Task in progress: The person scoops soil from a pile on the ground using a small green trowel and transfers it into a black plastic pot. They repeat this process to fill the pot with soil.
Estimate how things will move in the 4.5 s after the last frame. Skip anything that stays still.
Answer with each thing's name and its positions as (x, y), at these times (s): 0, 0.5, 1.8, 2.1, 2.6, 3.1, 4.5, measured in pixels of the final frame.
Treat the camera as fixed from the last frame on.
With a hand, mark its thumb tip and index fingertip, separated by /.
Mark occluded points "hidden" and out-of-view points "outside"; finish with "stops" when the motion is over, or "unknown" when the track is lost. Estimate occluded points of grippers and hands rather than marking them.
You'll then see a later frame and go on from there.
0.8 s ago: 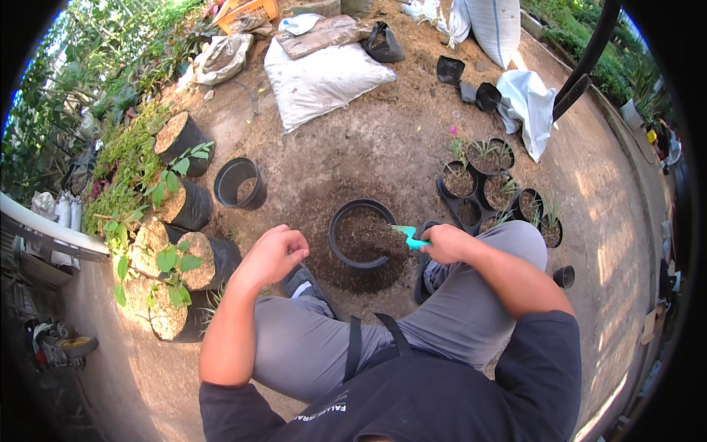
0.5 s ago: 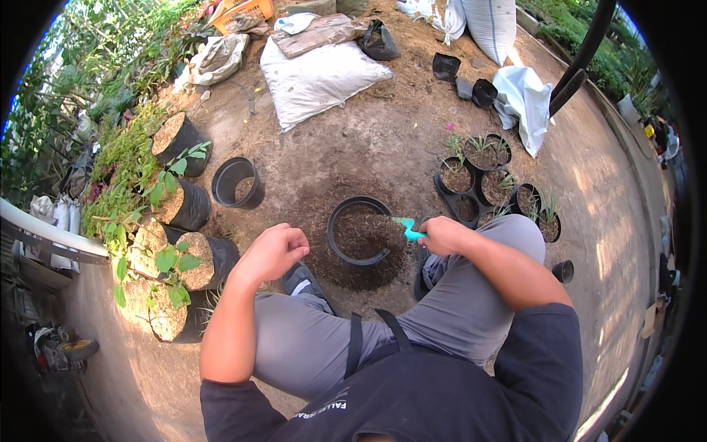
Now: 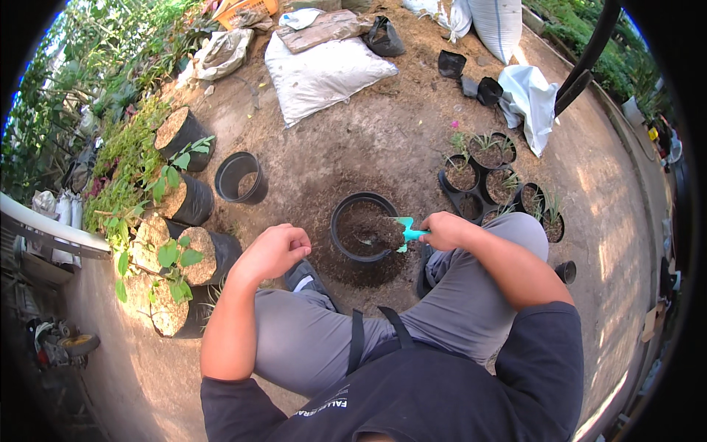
small green trowel: (402, 230) (400, 224) (406, 236) (397, 237) (388, 230) (380, 218) (368, 219)
left hand: (307, 251)/(303, 248) (307, 251)/(303, 247) (300, 258)/(296, 253) (299, 257)/(294, 252) (292, 253)/(290, 250) (261, 235)/(249, 224) (320, 228)/(319, 221)
right hand: (423, 239)/(425, 234) (422, 232)/(426, 228) (435, 239)/(439, 236) (430, 239)/(431, 236) (421, 241)/(418, 236) (416, 232)/(412, 227) (402, 225)/(398, 222)

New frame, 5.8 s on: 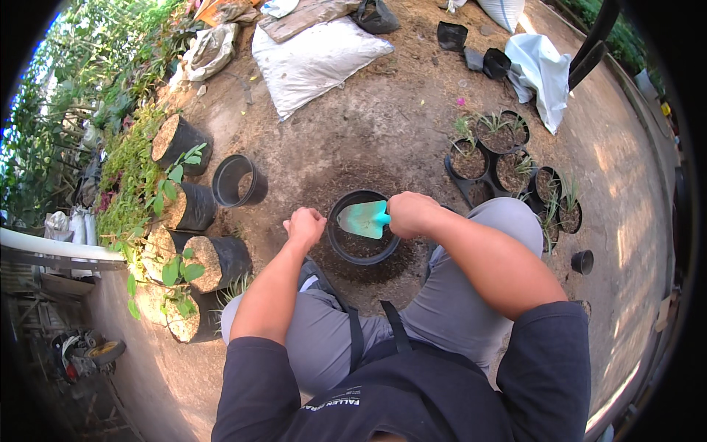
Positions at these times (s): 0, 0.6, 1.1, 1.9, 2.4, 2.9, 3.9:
left hand: (324, 220)/(318, 221) (307, 218)/(304, 216) (320, 228)/(318, 222) (331, 229)/(332, 221) (333, 229)/(332, 225) (326, 224)/(326, 219) (327, 228)/(327, 224)

